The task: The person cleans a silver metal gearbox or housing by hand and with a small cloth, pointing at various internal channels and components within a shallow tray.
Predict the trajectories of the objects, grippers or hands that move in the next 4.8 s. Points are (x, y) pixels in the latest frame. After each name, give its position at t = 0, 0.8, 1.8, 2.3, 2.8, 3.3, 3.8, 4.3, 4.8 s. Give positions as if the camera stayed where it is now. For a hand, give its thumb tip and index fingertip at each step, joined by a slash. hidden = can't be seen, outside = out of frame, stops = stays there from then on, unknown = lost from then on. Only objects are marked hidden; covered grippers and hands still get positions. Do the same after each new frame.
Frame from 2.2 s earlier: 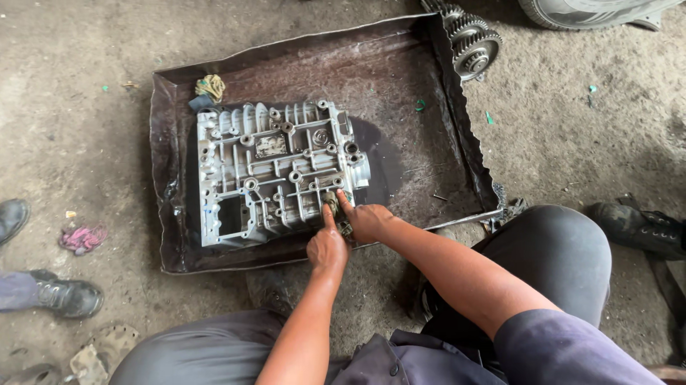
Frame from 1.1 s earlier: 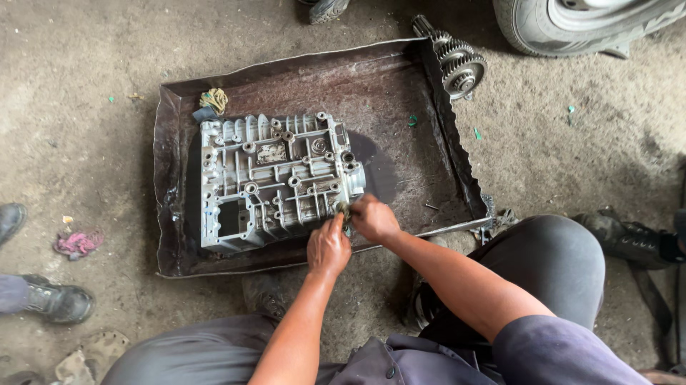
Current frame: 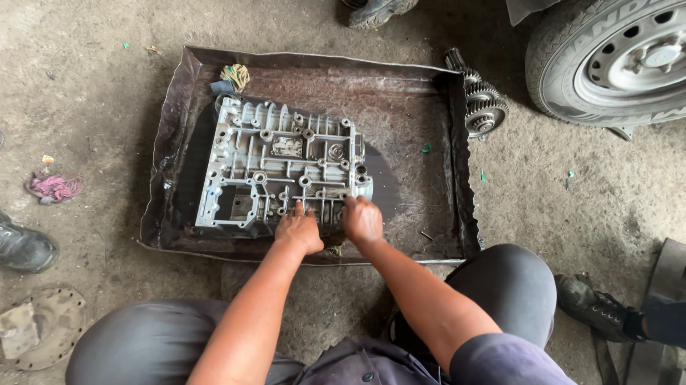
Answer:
right hand: (347, 207)/(350, 209) (347, 213)/(343, 212) (352, 209)/(345, 205) (340, 216)/(336, 198) (357, 216)/(351, 200) (344, 219)/(338, 197) (345, 218)/(342, 198) (340, 222)/(338, 209) (340, 222)/(335, 209)

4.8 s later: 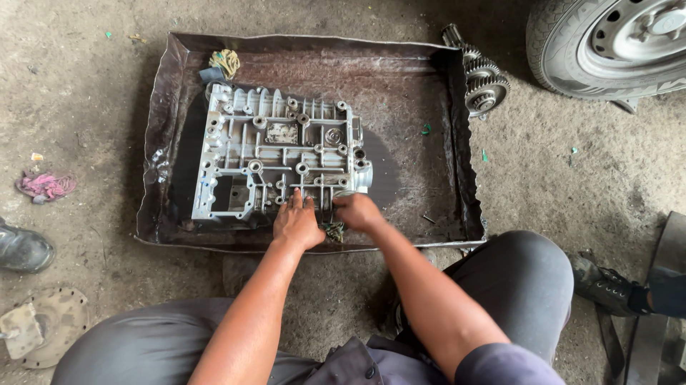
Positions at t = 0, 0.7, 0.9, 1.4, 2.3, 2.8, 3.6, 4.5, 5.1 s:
dirty olive-green cleaning rag: (337, 227) (348, 205) (347, 203) (342, 202) (344, 199) (344, 199) (341, 206) stops
right hand: (340, 212)/(334, 199) (327, 227)/(337, 190) (327, 225)/(333, 190) (339, 214)/(335, 192) (331, 216)/(331, 187) (329, 219)/(330, 187) (338, 222)/(333, 190) (334, 213)/(334, 189) (336, 209)/(334, 193)

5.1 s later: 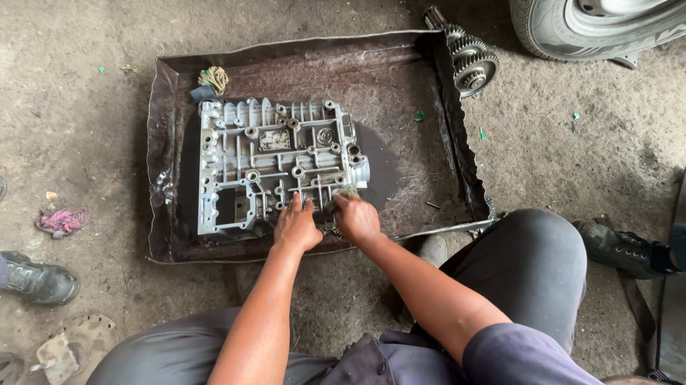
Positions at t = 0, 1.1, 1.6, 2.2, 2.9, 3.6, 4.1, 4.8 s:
dirty olive-green cleaning rag: (340, 205) (335, 228) stops
right hand: (338, 208)/(335, 193) (338, 196)/(336, 197) (338, 200)/(336, 199) (343, 191)/(350, 193) (340, 192)/(339, 193) (339, 190)/(339, 191) (341, 200)/(337, 197) (339, 201)/(338, 199)

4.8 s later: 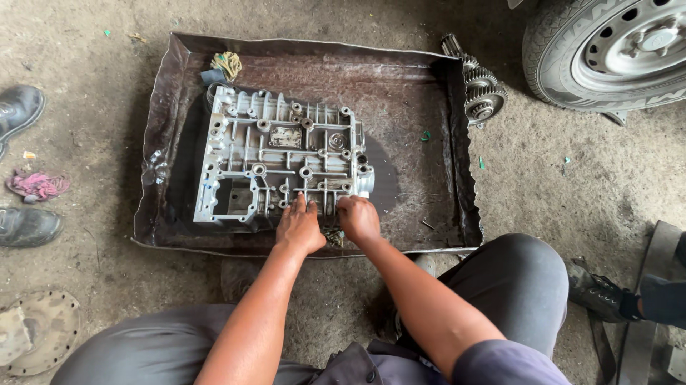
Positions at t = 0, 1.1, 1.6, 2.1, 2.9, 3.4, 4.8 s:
right hand: (342, 208)/(340, 206) (344, 211)/(341, 209) (351, 204)/(347, 200) (354, 197)/(354, 199) (351, 200)/(347, 197) (346, 196)/(343, 194) (341, 207)/(339, 206)

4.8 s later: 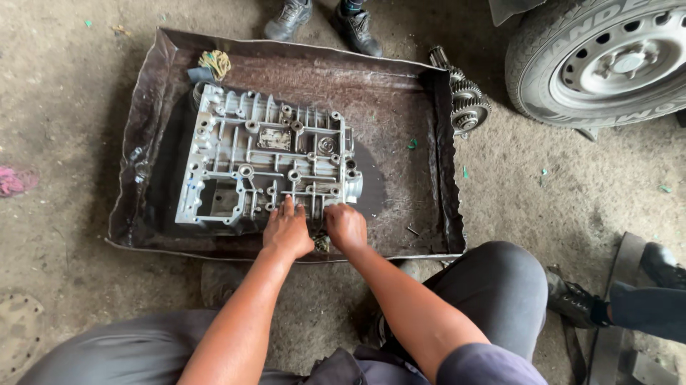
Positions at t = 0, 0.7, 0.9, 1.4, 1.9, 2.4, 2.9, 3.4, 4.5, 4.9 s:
right hand: (330, 213)/(328, 213) (330, 203)/(330, 203) (334, 203)/(335, 206) (346, 205)/(342, 201) (330, 207)/(328, 205) (331, 213)/(327, 209) (331, 201)/(330, 201) (331, 213)/(329, 209) (331, 201)/(329, 200) (331, 203)/(328, 202)

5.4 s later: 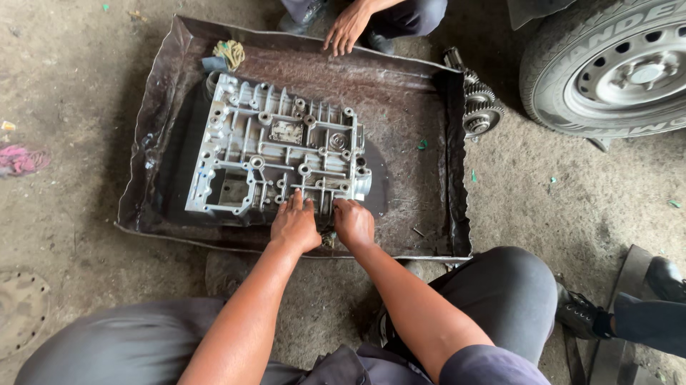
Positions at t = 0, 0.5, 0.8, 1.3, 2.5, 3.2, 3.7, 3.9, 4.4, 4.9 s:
right hand: (339, 210)/(336, 204) (339, 195)/(336, 193) (340, 197)/(336, 196) (360, 201)/(360, 194) (353, 196)/(354, 194) (353, 209)/(352, 207) (345, 220)/(339, 216) (342, 200)/(339, 199) (339, 196)/(338, 199) (340, 211)/(339, 210)

